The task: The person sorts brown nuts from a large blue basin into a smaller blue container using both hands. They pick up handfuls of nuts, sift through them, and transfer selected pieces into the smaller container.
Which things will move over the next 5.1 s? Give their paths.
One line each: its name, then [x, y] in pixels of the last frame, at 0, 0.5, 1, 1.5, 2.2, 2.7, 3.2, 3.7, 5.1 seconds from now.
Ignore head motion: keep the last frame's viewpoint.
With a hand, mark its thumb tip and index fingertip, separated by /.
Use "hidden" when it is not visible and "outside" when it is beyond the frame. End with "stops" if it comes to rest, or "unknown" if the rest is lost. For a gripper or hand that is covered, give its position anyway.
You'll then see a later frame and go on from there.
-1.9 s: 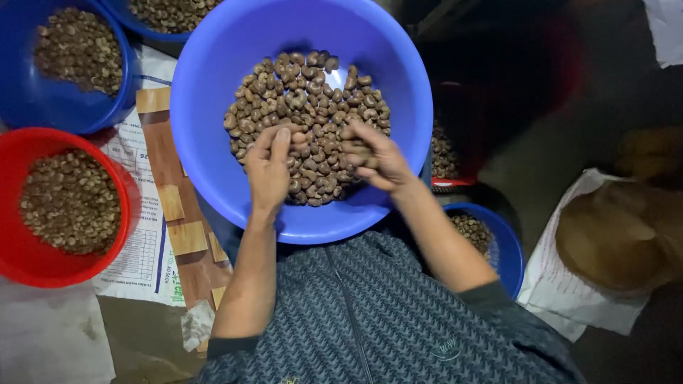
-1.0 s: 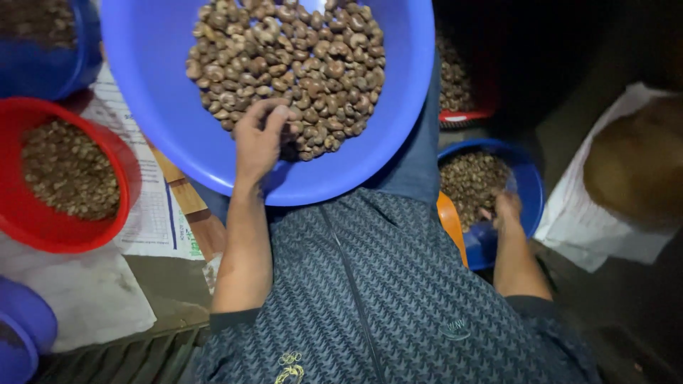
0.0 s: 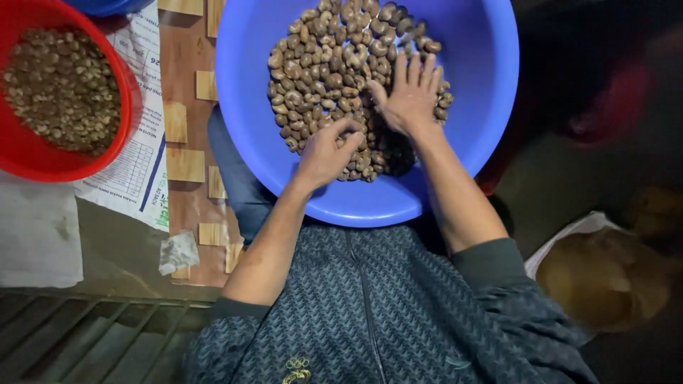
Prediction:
handful of brown nuts: hidden hidden hidden [471, 84] hidden hidden [432, 86] [454, 98] hidden
left hand: [356, 139]/[359, 131] [359, 135]/[362, 123] [357, 139]/[359, 126] [358, 137]/[360, 129] [353, 134]/[356, 133] [377, 125]/[377, 119] [361, 127]/[359, 116] [362, 129]/[361, 116] [345, 125]/[343, 122]
right hand: [372, 80]/[404, 51] [403, 123]/[400, 103] [432, 84]/[439, 70] [494, 51]/[477, 69] [401, 132]/[394, 106] [419, 105]/[418, 97] [416, 96]/[432, 88] [464, 64]/[451, 74] [401, 127]/[398, 121]

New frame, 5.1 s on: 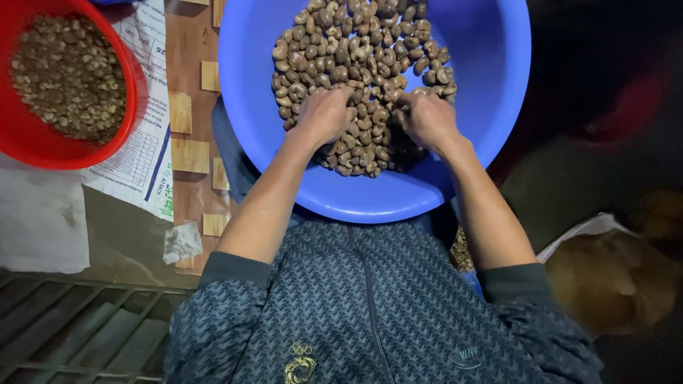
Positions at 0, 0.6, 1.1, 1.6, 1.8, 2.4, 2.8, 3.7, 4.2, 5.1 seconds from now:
handful of brown nuts: hidden [459, 90] [474, 98] [495, 109] [517, 106] hidden hidden hidden [455, 63] [558, 114]
left hand: [346, 111]/[345, 109] [358, 119]/[367, 113] [366, 118]/[369, 108] [378, 118]/[390, 98] [390, 113]/[404, 104] [397, 99]/[397, 92] [378, 102]/[375, 94] [385, 115]/[381, 111] [388, 116]/[386, 113] [460, 95]/[449, 92]
right hand: [402, 116]/[399, 110] [458, 87]/[461, 82] [434, 101]/[435, 89] [496, 94]/[488, 79] [540, 82]/[510, 80] [448, 111]/[453, 109] [411, 123]/[413, 92] [449, 75]/[452, 77] [449, 65]/[454, 67] [593, 79]/[558, 96]

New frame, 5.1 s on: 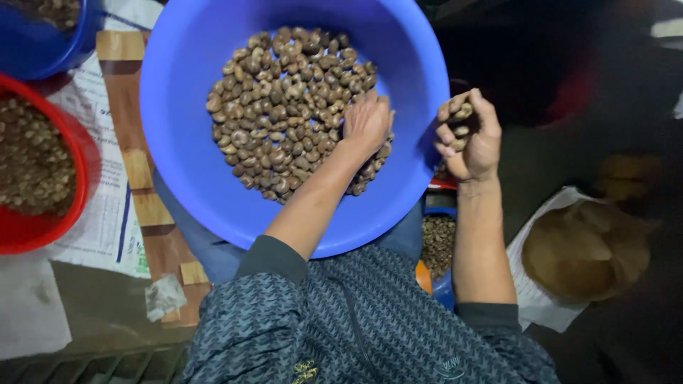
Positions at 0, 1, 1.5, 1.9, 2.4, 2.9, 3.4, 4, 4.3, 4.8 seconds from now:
handful of brown nuts: [461, 122] [460, 122] [431, 129] [417, 125] [399, 119] [381, 114] [420, 127] [370, 133] hidden hidden
left hand: [390, 112]/[380, 110] [374, 114]/[375, 94] [341, 96]/[340, 78] [265, 112]/[275, 99] [294, 127]/[302, 120] [303, 114]/[307, 112] [340, 121]/[345, 96] [313, 125]/[314, 119] [321, 142]/[329, 133] [332, 144]/[335, 134]
right hand: [481, 87]/[457, 106] [484, 85]/[460, 105] [425, 98]/[418, 103] [359, 113]/[371, 102] [358, 106]/[368, 94] [380, 91]/[371, 88] [422, 92]/[413, 110] [364, 140]/[367, 136] [368, 128]/[370, 110] [375, 124]/[381, 109]

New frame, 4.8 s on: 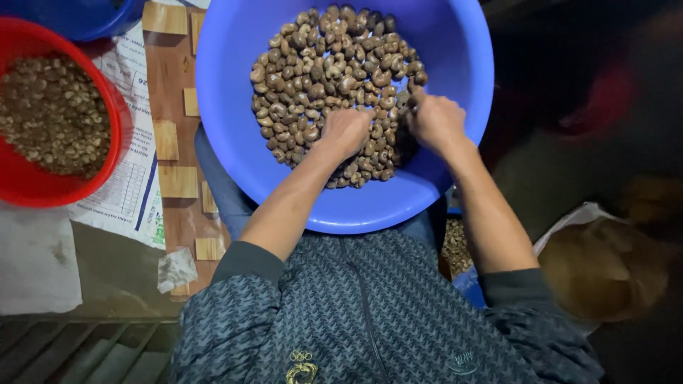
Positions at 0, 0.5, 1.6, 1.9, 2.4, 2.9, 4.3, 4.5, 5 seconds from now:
handful of brown nuts: hidden hidden [376, 116] [508, 144] [482, 244] [484, 246] hidden hidden hidden
left hand: [362, 132]/[366, 123] [359, 121]/[354, 118] [367, 113]/[367, 90] [367, 123]/[368, 109] [432, 131]/[431, 124] [422, 108]/[424, 102] [355, 127]/[351, 122] [331, 119]/[339, 116] [347, 123]/[347, 119]
right hand: [411, 116]/[418, 101] [402, 106]/[412, 97] [387, 78]/[367, 92] [541, 124]/[507, 121] [492, 227]/[482, 229] [482, 241]/[487, 241] [386, 130]/[391, 120] [405, 118]/[396, 93] [380, 128]/[390, 109]

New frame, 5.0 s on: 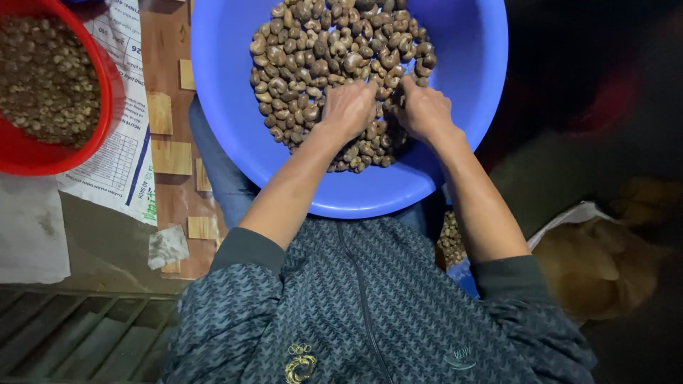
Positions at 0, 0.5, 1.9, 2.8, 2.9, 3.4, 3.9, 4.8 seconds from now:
handful of brown nuts: hidden hidden hidden [532, 71] [539, 81] hidden hidden [423, 89]
left hand: [364, 101]/[365, 96] [370, 113]/[374, 111] [371, 108]/[370, 108] [393, 106]/[412, 95] [399, 99]/[406, 103] [407, 97]/[398, 93] [349, 60]/[347, 52] [403, 73]/[409, 55]
right hand: [398, 108]/[410, 88] [401, 110]/[413, 95] [432, 83]/[436, 92] [554, 52]/[535, 48] [572, 58]/[542, 53] [434, 91]/[436, 93] [427, 82]/[429, 85] [446, 55]/[426, 69]

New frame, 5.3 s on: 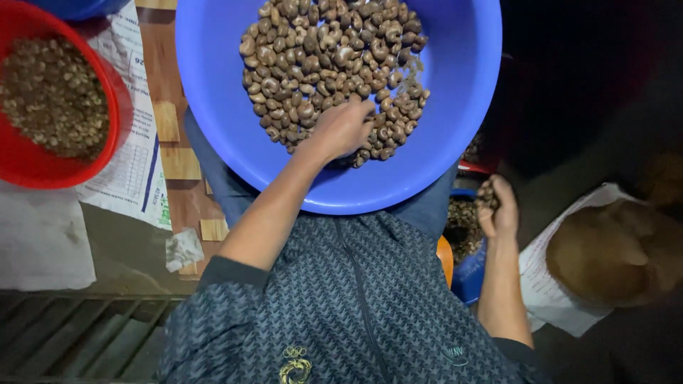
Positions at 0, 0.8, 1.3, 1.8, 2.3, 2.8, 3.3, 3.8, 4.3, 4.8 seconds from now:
handful of brown nuts: [488, 196] [494, 223] hidden hidden hidden hidden hidden hidden hidden hidden
left hand: [367, 124]/[369, 115] [392, 84]/[396, 79] [349, 117]/[349, 118] [339, 127]/[336, 125] [358, 106]/[368, 99] [335, 101]/[341, 91] [333, 116]/[353, 107] [348, 111]/[348, 111] [342, 103]/[339, 98] [332, 89]/[331, 91]
right hand: [498, 178]/[495, 177] [484, 218]/[497, 216] [431, 114]/[426, 100] [389, 97]/[395, 81] [482, 51]/[464, 59] [389, 136]/[392, 124] [403, 83]/[395, 72] [422, 82]/[420, 72] [368, 149]/[375, 133] [362, 140]/[364, 123]

